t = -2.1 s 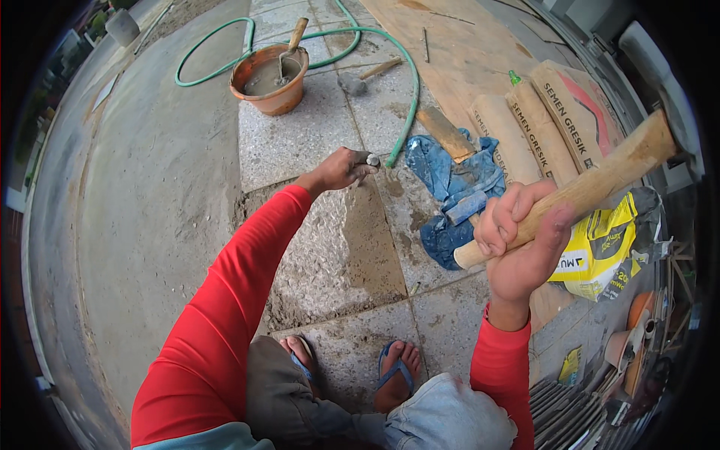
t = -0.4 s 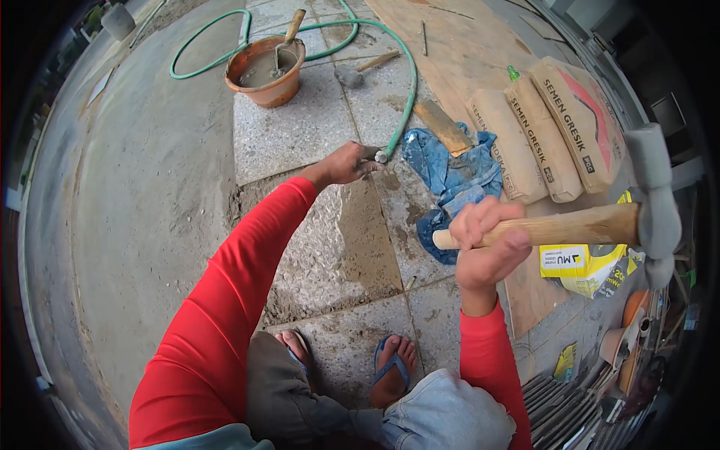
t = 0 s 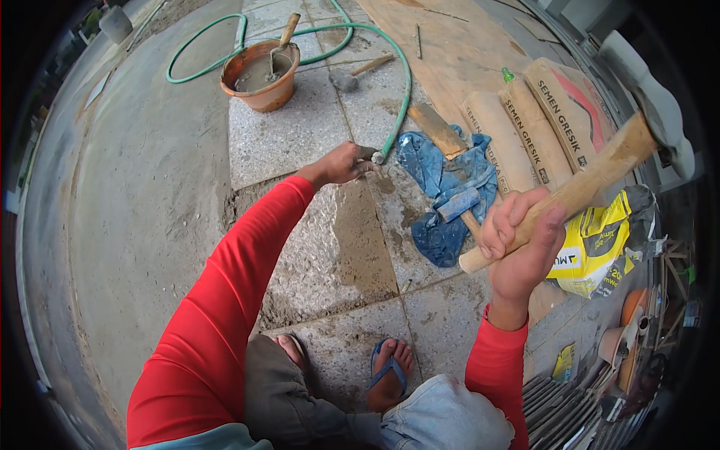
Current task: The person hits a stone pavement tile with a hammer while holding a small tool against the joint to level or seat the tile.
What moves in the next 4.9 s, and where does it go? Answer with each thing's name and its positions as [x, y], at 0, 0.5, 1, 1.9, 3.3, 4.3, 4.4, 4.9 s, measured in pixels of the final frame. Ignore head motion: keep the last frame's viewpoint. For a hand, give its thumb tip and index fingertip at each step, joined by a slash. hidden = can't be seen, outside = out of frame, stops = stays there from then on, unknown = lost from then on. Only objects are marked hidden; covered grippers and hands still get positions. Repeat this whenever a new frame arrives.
ball-peen hammer with wooden handle: [591, 182] [553, 142] [531, 138] [409, 194] [548, 175] [528, 117] [505, 171] [539, 173]
small steel chisel: [375, 160] [369, 150] [366, 151] [367, 158] [358, 156] [345, 149] [346, 150] [354, 152]
left hand: [377, 168]/[376, 161] [368, 161]/[372, 157] [365, 163]/[369, 160] [366, 160]/[368, 156] [357, 163]/[362, 161] [347, 158]/[347, 157] [348, 160]/[346, 158] [357, 161]/[358, 157]
right hand: [537, 203]/[501, 229] [527, 198]/[494, 229] [519, 195]/[491, 227] [402, 207]/[409, 234] [501, 197]/[467, 217] [487, 168]/[456, 197] [451, 187]/[433, 203] [500, 187]/[469, 207]

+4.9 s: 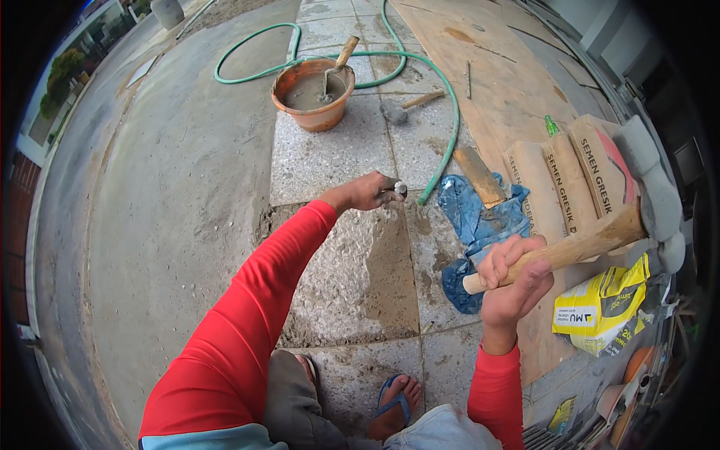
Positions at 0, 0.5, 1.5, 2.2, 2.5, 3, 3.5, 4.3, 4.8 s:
ball-peen hammer with wooden handle: [576, 247] [431, 297] [616, 342] [457, 293] [575, 282] [500, 276] [465, 299] [614, 336] [631, 319]
small steel chisel: [398, 189] [360, 217] [389, 243] [392, 246] [388, 227] [384, 226] [390, 228] [396, 224] [391, 219]
left hand: [400, 199]/[401, 194] [379, 185]/[372, 199] [413, 249]/[393, 257] [409, 262]/[393, 247] [412, 240]/[393, 245] [406, 233]/[390, 239] [411, 235]/[396, 241] [415, 233]/[397, 238] [409, 228]/[397, 234]
right hand: [540, 258]/[507, 270] [421, 317]/[428, 331] [587, 340]/[551, 337] [450, 316]/[444, 323] [562, 317]/[522, 337] [495, 313]/[471, 337] [458, 319]/[451, 339] [600, 348]/[550, 328] [620, 315]/[565, 321]

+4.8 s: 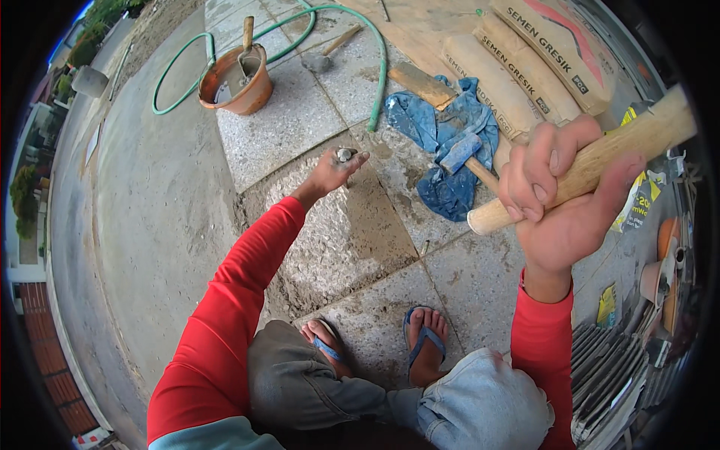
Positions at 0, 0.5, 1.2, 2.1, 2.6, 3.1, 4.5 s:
ball-peen hammer with wooden handle: [624, 146] [580, 111] [532, 164] [538, 100] [483, 113] [457, 128] [406, 163]
small steel chisel: [344, 156] [346, 155] [350, 156] [354, 151] [355, 148] [357, 150] [346, 150]
left hand: [364, 157]/[357, 168] [368, 151]/[354, 161] [373, 171]/[363, 165] [379, 157]/[367, 165] [384, 160]/[371, 164] [383, 156]/[371, 161] [368, 156]/[356, 163]
right hand: [606, 146]/[537, 176] [551, 145]/[502, 195] [489, 188]/[453, 209] [542, 146]/[504, 201] [498, 165]/[474, 215] [471, 165]/[461, 215] [397, 185]/[407, 208]

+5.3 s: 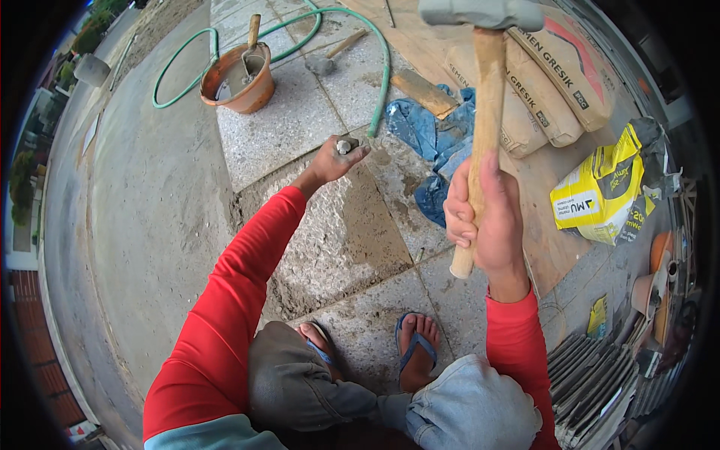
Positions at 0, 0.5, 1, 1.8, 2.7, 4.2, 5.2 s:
ball-peen hammer with wooden handle: [487, 118] [438, 126] [428, 148] [564, 148] [460, 100] [412, 182] [401, 172]
right hand: [495, 153]/[469, 203] [451, 173]/[441, 220] [439, 174]/[434, 214] [505, 155]/[474, 178] [467, 145]/[459, 191] [418, 192]/[422, 227] [389, 184]/[407, 209]

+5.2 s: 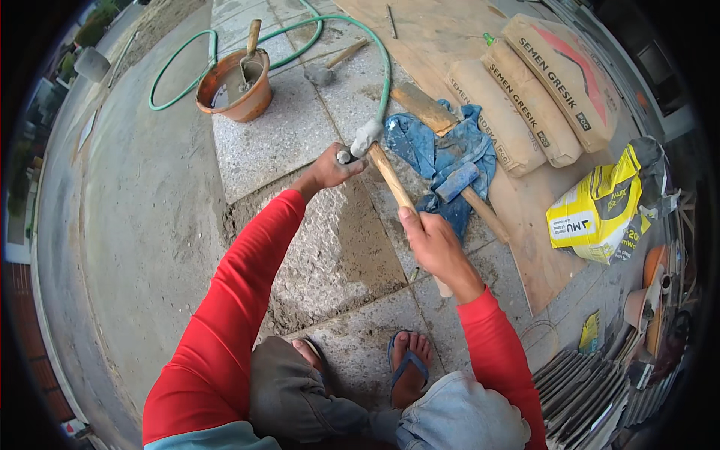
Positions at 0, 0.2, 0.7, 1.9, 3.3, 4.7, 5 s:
ball-peen hammer with wooden handle: [401, 195] [586, 125] [524, 121] [589, 191] [412, 171] [402, 205] [536, 133]
small steel chisel: [343, 159] [352, 156] [353, 154] [359, 153] [352, 158] [356, 165] [353, 157]
left hand: [363, 165]/[356, 166] [373, 165]/[364, 168] [375, 163]/[365, 168] [379, 162]/[368, 166] [374, 165]/[365, 168] [374, 173]/[365, 171] [374, 167]/[363, 171]
right hand: [388, 208]/[405, 232] [541, 170]/[508, 208] [502, 176]/[480, 220] [516, 192]/[479, 210] [428, 198]/[428, 231] [419, 221]/[421, 245] [501, 201]/[476, 232]

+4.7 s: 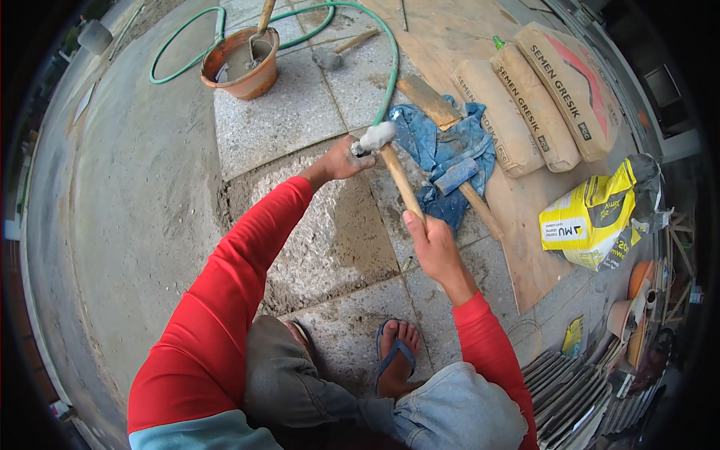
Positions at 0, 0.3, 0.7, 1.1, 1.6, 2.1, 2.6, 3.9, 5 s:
ball-peen hammer with wooden handle: [406, 191] [545, 134] [424, 178] [412, 203] [453, 183] [553, 199] [592, 192] [415, 218] [417, 219]
small steel chisel: [358, 151] [355, 142] [360, 146] [368, 157] [373, 148] [367, 145] [367, 147] [371, 161] [373, 164]
left hand: [375, 160]/[366, 157] [375, 154]/[364, 157] [381, 157]/[371, 154] [387, 162]/[378, 160] [388, 162]/[379, 158] [382, 158]/[373, 155] [386, 160]/[375, 161] [385, 178]/[379, 161] [388, 181]/[382, 169]
right hand: [423, 208]/[421, 233] [507, 194]/[479, 223] [429, 216]/[427, 248] [416, 213]/[422, 235] [452, 214]/[447, 231] [500, 212]/[472, 221] [538, 208]/[500, 230] [414, 233]/[422, 253] [415, 233]/[424, 251]

